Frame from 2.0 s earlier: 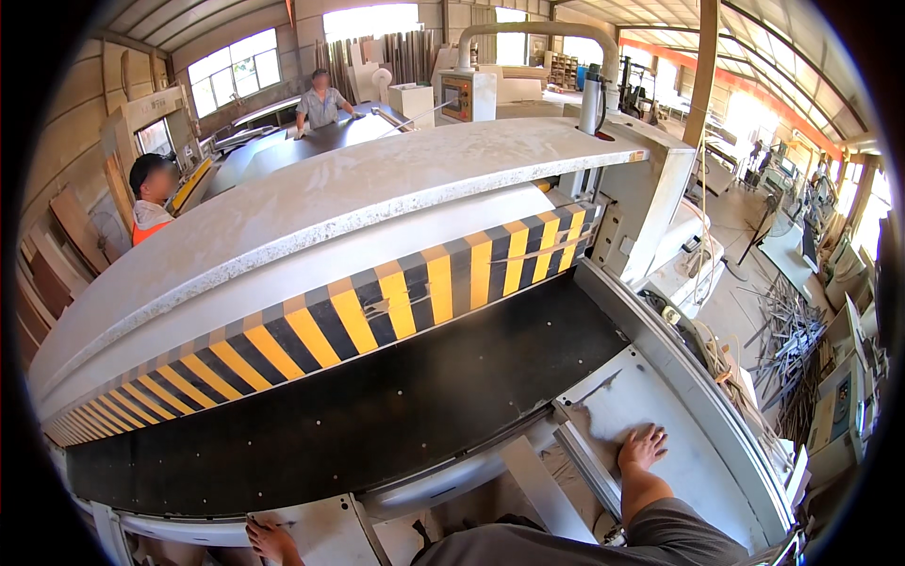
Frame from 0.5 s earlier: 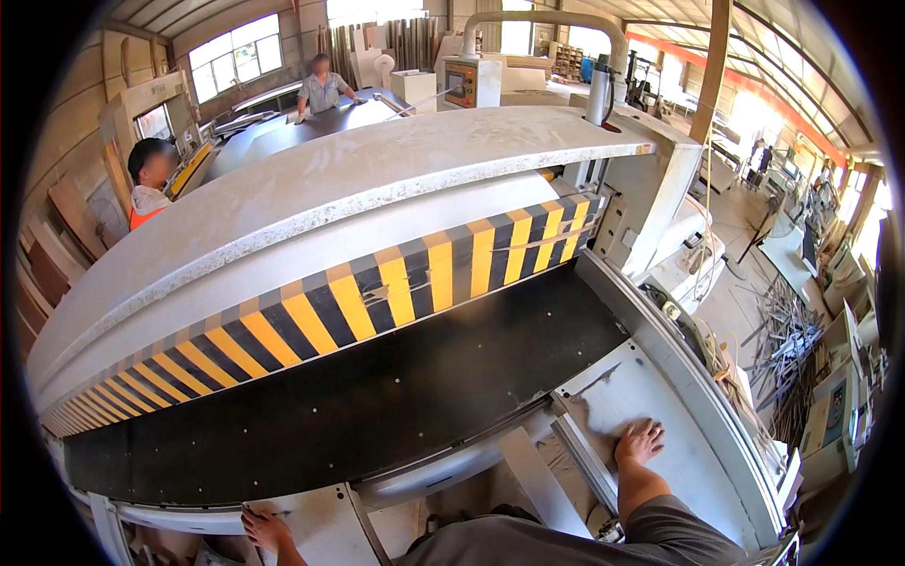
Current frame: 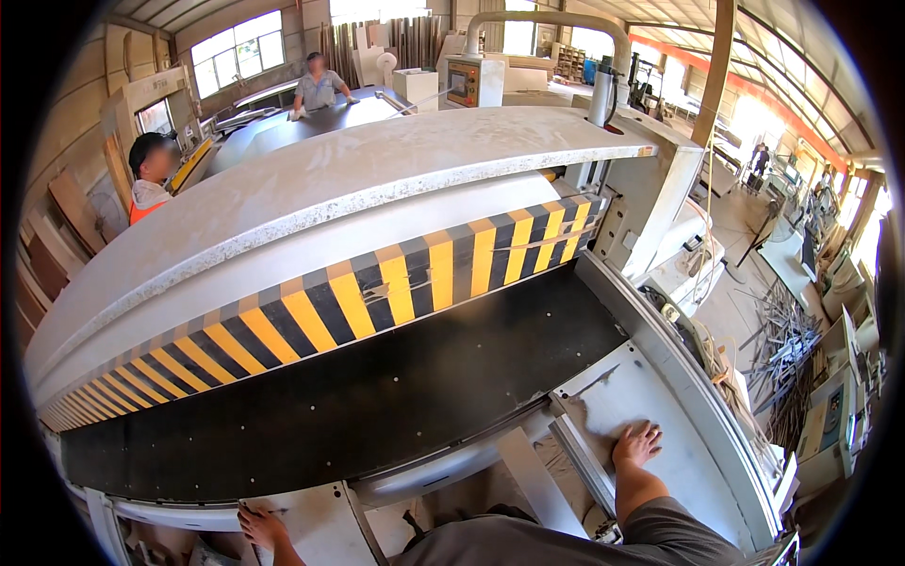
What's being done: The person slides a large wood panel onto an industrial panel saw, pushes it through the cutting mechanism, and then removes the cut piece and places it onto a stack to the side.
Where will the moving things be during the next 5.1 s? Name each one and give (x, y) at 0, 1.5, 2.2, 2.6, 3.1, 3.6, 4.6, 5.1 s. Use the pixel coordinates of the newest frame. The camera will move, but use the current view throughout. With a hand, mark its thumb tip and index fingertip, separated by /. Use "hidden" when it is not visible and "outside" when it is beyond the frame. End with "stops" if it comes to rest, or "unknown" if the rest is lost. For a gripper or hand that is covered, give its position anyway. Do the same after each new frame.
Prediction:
left hand: (257, 506)/(239, 506) (257, 507)/(239, 506) (245, 505)/(227, 503) (234, 503)/(216, 501) (228, 499)/(211, 497) stops

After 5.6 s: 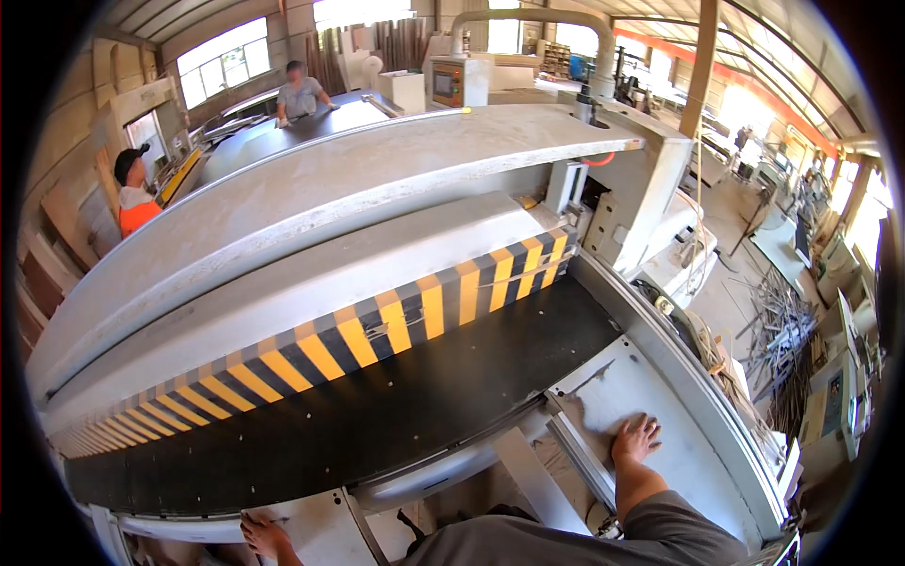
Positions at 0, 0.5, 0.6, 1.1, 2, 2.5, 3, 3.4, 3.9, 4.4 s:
left hand: (260, 519)/(243, 519) (252, 516)/(242, 518) (253, 512)/(243, 515) (255, 506)/(243, 507) (258, 508)/(243, 508) (260, 523)/(243, 518) (258, 523)/(242, 520) (257, 519)/(242, 521) (320, 477)/(304, 463) (390, 409)/(381, 389)

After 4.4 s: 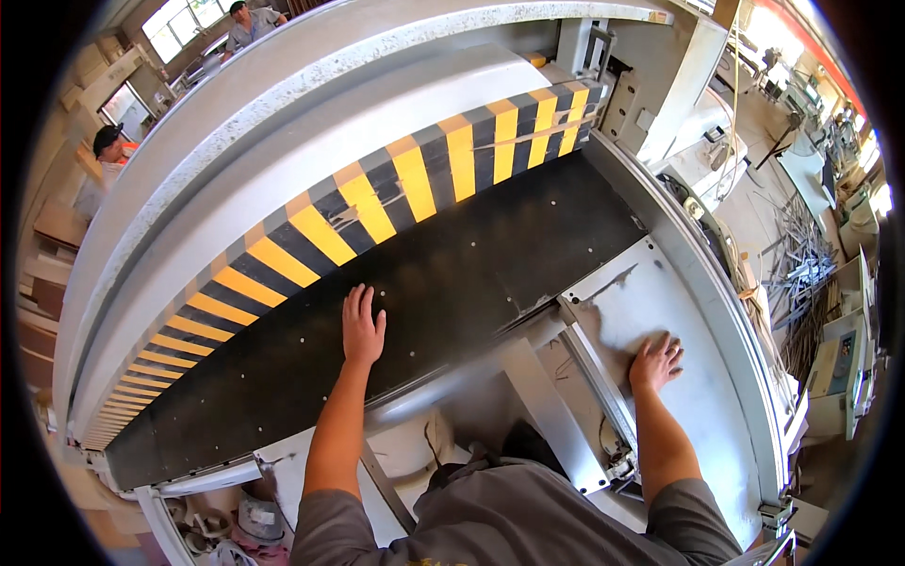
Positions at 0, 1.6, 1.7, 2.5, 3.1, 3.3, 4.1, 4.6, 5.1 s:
long thin wood offcut strip: hidden (158, 239) (614, 11) hidden hidden hidden hidden hidden hidden

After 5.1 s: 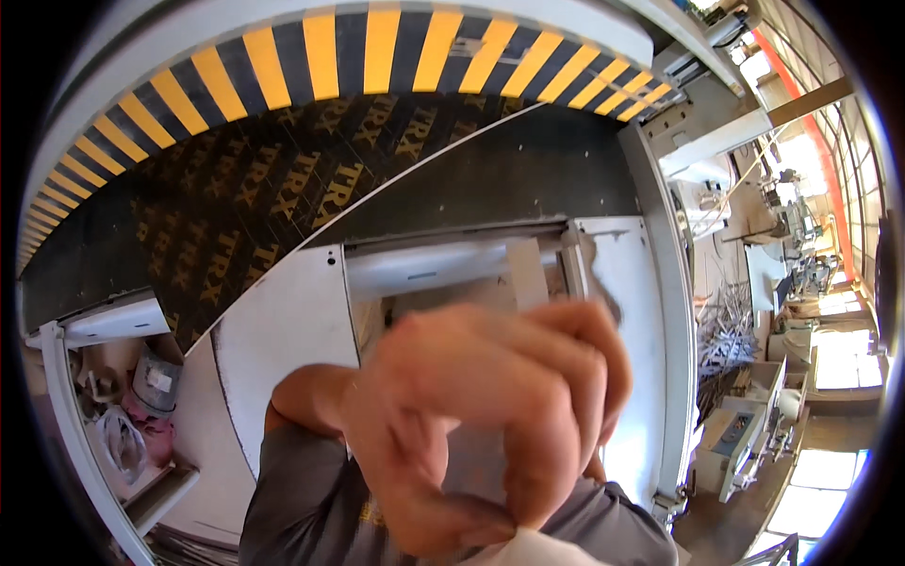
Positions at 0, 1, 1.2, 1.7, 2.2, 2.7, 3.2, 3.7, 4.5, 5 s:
large black wood panel with TRX print: (269, 191) (372, 152) (367, 154) (410, 130) (463, 115) (504, 107) (497, 103) (485, 102) (370, 106) (370, 106)
left hand: (515, 562)/(517, 510) (289, 187)/(272, 164) (244, 191)/(231, 170) (353, 183)/(357, 147) unknown
right hand: (559, 330)/(576, 308) (485, 321)/(492, 300) (520, 316)/(533, 292) (594, 307)/(616, 309) (595, 307)/(620, 310) (593, 311)/(619, 311) (593, 311)/(619, 312) (593, 311)/(618, 312) (586, 299)/(612, 297) (586, 299)/(613, 291)

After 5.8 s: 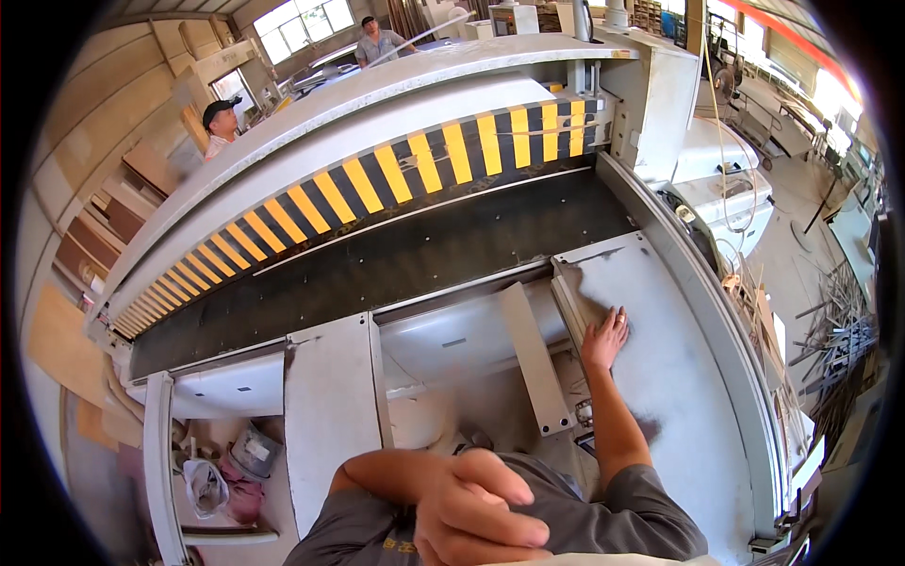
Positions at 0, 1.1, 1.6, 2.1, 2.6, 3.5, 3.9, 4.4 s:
right hand: (594, 324)/(617, 306) (667, 344)/(689, 345) stops

